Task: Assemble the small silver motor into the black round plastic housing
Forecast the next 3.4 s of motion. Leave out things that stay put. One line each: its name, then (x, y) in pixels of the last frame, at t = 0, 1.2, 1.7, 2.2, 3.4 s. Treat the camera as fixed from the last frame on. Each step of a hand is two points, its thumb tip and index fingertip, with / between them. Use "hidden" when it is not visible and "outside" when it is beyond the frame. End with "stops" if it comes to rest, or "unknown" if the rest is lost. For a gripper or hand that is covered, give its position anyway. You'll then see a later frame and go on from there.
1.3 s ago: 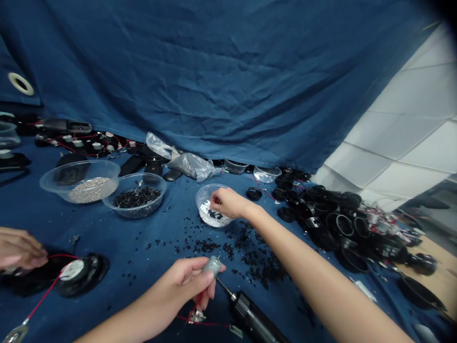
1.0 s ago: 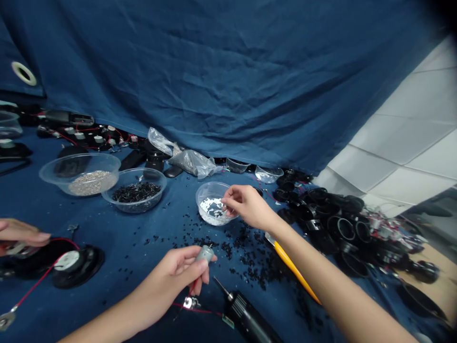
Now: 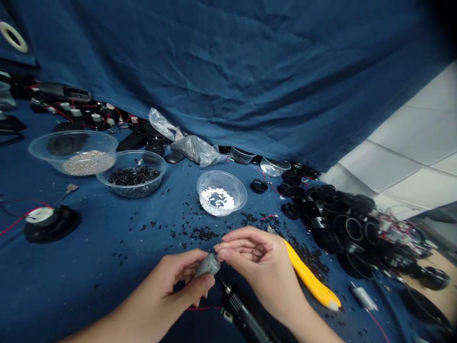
small silver motor with wires: (208, 267) (213, 293) (213, 305) (214, 308) (213, 317)
small white plastic gear: (218, 256) (231, 289) (232, 305) (232, 310) (232, 317)
left hand: (215, 274)/(213, 280) (216, 303)/(222, 286) (213, 317)/(217, 287) (217, 319)/(218, 290) (213, 325)/(220, 312)
right hand: (216, 252)/(222, 243) (240, 294)/(236, 304) (245, 319)/(243, 318) (249, 319)/(247, 331) (234, 335)/outside

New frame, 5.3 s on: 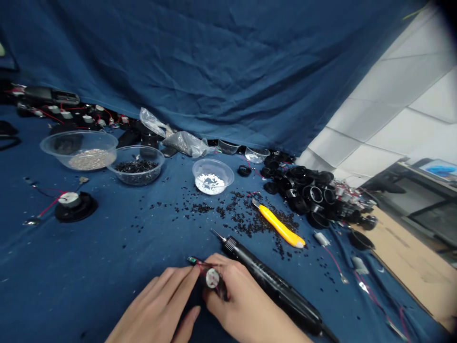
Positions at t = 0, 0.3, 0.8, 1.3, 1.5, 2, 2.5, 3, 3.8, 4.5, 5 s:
small silver motor with wires: (212, 279) (204, 277) (208, 275) (210, 265) (210, 266) (209, 267) (203, 268) (202, 267) (205, 270) (208, 262) (232, 327)
left hand: (188, 307)/(200, 274) (181, 287)/(206, 264) (183, 286)/(207, 263) (195, 277)/(210, 253) (197, 276)/(209, 253) (197, 274)/(203, 267) (195, 274)/(201, 254) (195, 275)/(201, 258) (200, 275)/(198, 265) (204, 279)/(200, 269) outside
right hand: (210, 290)/(197, 288) (201, 288)/(191, 271) (204, 292)/(204, 271) (208, 276)/(208, 264) (209, 274)/(214, 265) (207, 279)/(214, 269) (208, 282)/(209, 274) (207, 285)/(209, 274) (204, 279)/(213, 274) (204, 278)/(211, 272) (237, 312)/outside

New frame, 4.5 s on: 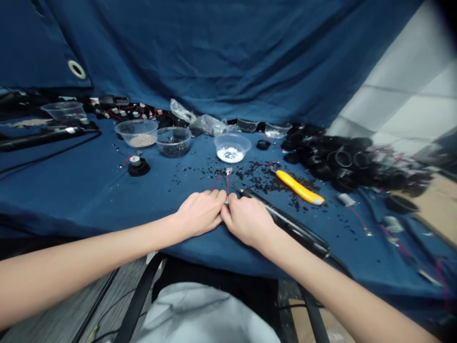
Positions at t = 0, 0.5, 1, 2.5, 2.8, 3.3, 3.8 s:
small silver motor with wires: (226, 201) (236, 205) (234, 181) (233, 171) (231, 175) stops
small white plastic gear: hidden (227, 216) (228, 171) (238, 168) (237, 169) stops
black round plastic housing: hidden hidden hidden (264, 155) (245, 168) (245, 161) (243, 171)
left hand: (224, 211)/(221, 206) (223, 228)/(225, 221) (238, 175)/(236, 182) (234, 171)/(239, 169) (235, 175)/(238, 173) (230, 179)/(230, 173) (230, 180)/(232, 175)
right hand: (223, 208)/(229, 209) (238, 192)/(248, 221) (248, 182)/(248, 227) (273, 144)/(269, 148) (251, 155)/(241, 161) (243, 156)/(249, 164) (250, 157)/(245, 169)

